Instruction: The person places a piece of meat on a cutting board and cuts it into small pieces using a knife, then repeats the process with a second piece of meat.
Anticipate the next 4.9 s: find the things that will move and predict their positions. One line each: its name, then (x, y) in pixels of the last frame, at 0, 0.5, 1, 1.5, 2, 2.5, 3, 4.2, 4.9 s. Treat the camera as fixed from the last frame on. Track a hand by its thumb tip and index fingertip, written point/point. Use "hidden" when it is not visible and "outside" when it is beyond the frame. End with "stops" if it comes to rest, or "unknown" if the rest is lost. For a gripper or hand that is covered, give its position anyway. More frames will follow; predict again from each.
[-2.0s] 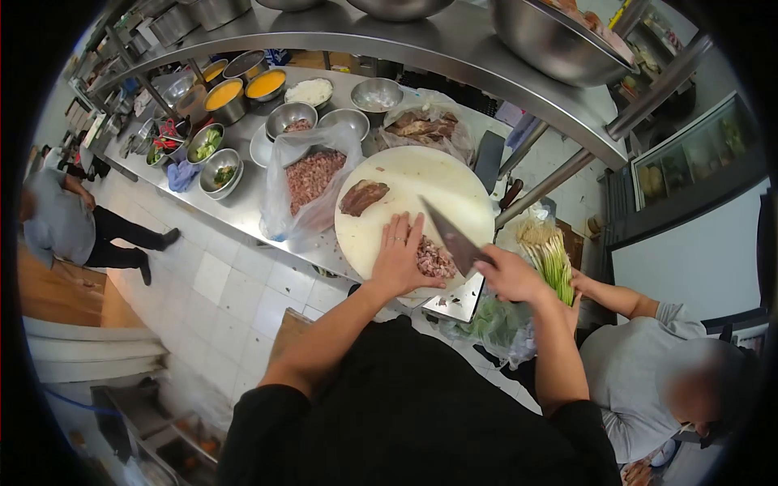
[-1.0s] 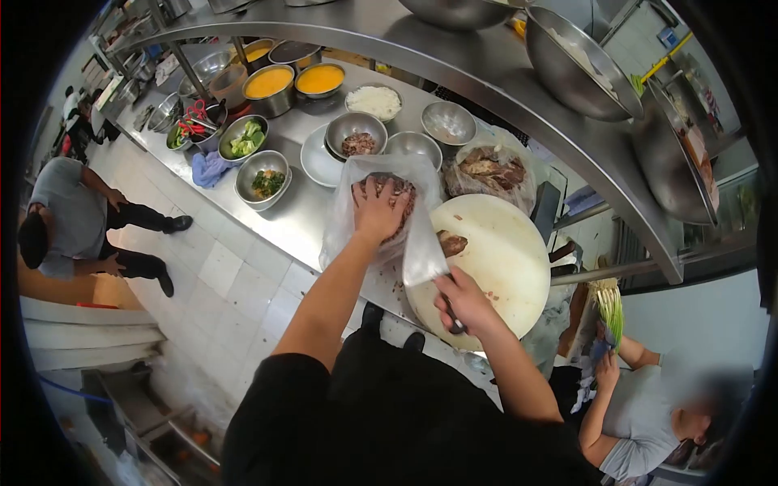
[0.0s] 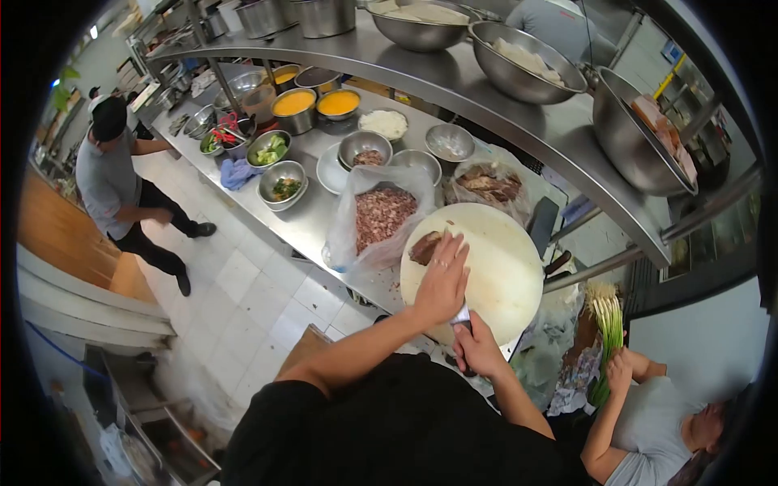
wide-bladed kitchen knife: (459, 310) (415, 219) (509, 278) (496, 302) (477, 288) (476, 289) (482, 297) (475, 295) (463, 281)
piece of cooked meat: (428, 247) (448, 266) (467, 284) (467, 294) (468, 297) (470, 294) (470, 293) (468, 287) (466, 286)
left hand: (463, 267)/(463, 243) (393, 193)/(389, 177) (452, 288)/(474, 264) (462, 295)/(469, 284) (462, 294)/(469, 281) (461, 293)/(468, 280) (455, 291)/(463, 278) (448, 290)/(455, 280) (446, 290)/(453, 283)
right hand: (453, 321)/(453, 322) (415, 232)/(418, 230) (516, 306)/(520, 288) (514, 329)/(521, 320) (497, 312)/(502, 306) (493, 315)/(503, 310) (497, 322)/(507, 315) (491, 314)/(497, 292) (483, 300)/(491, 277)

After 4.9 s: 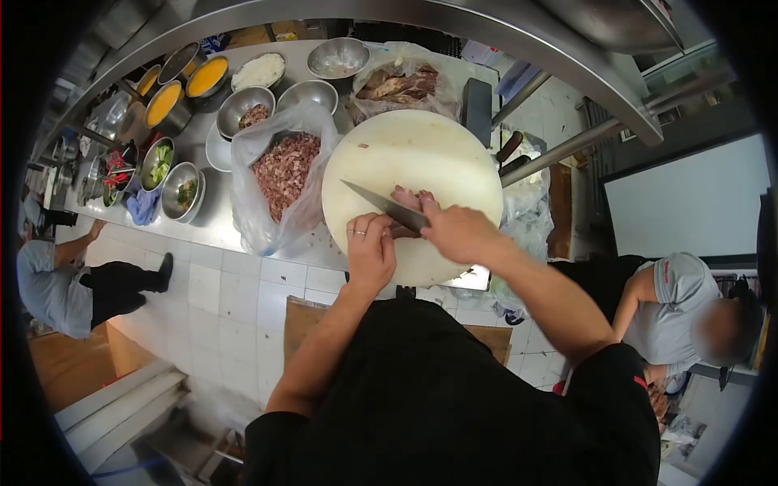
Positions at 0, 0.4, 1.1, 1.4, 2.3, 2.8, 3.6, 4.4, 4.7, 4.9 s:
wide-bladed kitchen knife: (400, 214) (413, 231) (393, 216) (401, 230) (401, 232) (402, 220) (470, 251) (474, 216) (466, 248) (470, 255)
piece of cooked meat: (407, 215) (410, 214) (407, 209) (410, 211) (407, 213) (408, 206) (422, 214) (423, 213) (434, 243) (436, 245)
left hand: (384, 231)/(388, 220) (383, 229)/(386, 219) (380, 233)/(383, 226) (380, 232)/(382, 225) (382, 230)/(380, 228) (384, 226)/(380, 215) (437, 234)/(410, 180) (433, 212)/(424, 178) (442, 249)/(440, 214) (447, 255)/(440, 208)
right hand: (432, 228)/(433, 196) (450, 250)/(438, 215) (429, 229)/(430, 214) (438, 252)/(444, 233) (452, 259)/(446, 242) (429, 231)/(437, 223) (490, 278)/(502, 268) (490, 239)/(501, 232) (482, 280)/(490, 269) (491, 286)/(498, 276)

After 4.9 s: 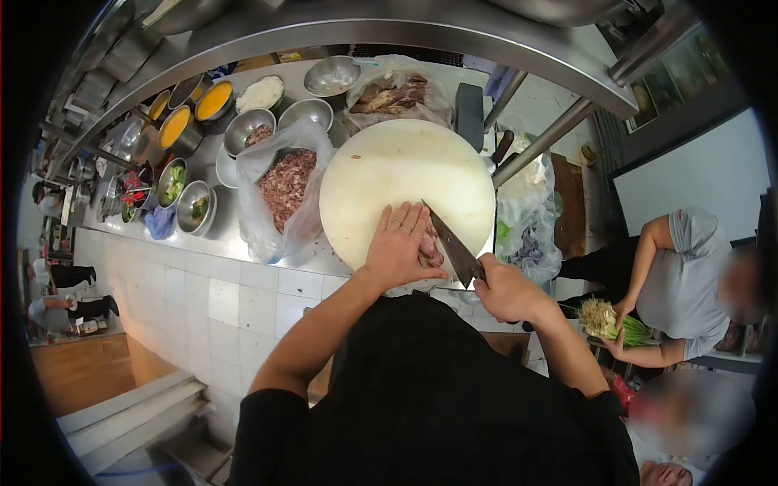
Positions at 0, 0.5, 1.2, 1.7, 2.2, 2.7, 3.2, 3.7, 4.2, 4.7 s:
wide-bladed kitchen knife: (457, 253) (460, 231) (420, 208) (429, 223) (416, 210) (424, 220) (425, 222) (416, 218) (419, 229) (417, 208)
piece of cooked meat: (425, 245) (419, 229) (416, 229) (414, 231) (414, 230) (413, 225) (413, 217) (415, 217) (417, 217) (406, 218)
left hand: (438, 255)/(428, 210) (419, 240)/(421, 204) (408, 225)/(411, 214) (406, 225)/(409, 212) (407, 223)/(408, 213) (406, 223)/(407, 215) (407, 219)/(406, 210) (406, 221)/(405, 211) (401, 221)/(402, 212) (389, 218)/(390, 211)
right hand: (479, 282)/(487, 273) (478, 256)/(483, 238) (453, 231)/(456, 224) (458, 247)/(459, 237) (449, 235)/(453, 226) (445, 242)/(456, 232) (446, 249)/(456, 241) (440, 247)/(452, 241) (446, 261)/(453, 249) (432, 229)/(446, 224)

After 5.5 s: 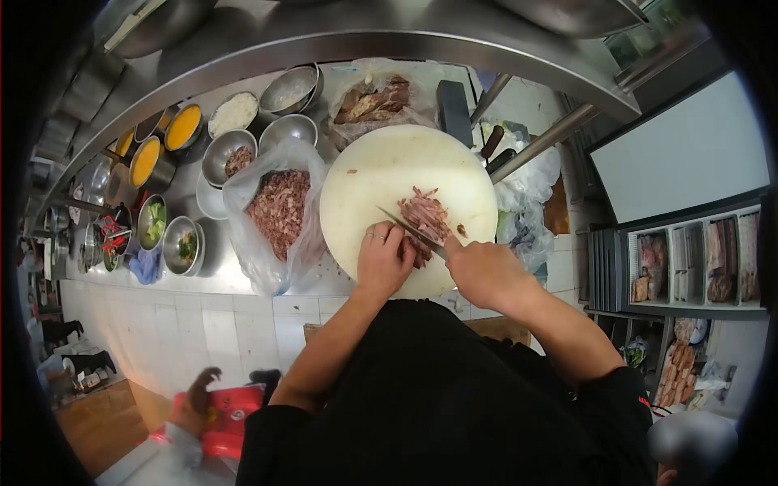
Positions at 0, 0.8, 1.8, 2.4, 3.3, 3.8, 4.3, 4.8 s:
wide-bladed kitchen knife: (425, 239) (418, 234) (413, 239) (420, 246) (413, 244) (404, 245) (410, 257) (399, 250)
left hand: (405, 238)/(402, 228) (395, 249)/(396, 237) (396, 251)/(396, 239) (395, 252)/(394, 241) (393, 253)/(393, 245) (393, 253)/(391, 248) (394, 261)/(393, 257) (394, 258)/(393, 256)
right hand: (457, 262)/(460, 250) (459, 266)/(453, 233) (461, 264)/(458, 252) (460, 258)/(455, 245) (457, 256)/(454, 245) (445, 259)/(444, 248) (451, 272)/(447, 260) (444, 269)/(439, 255)

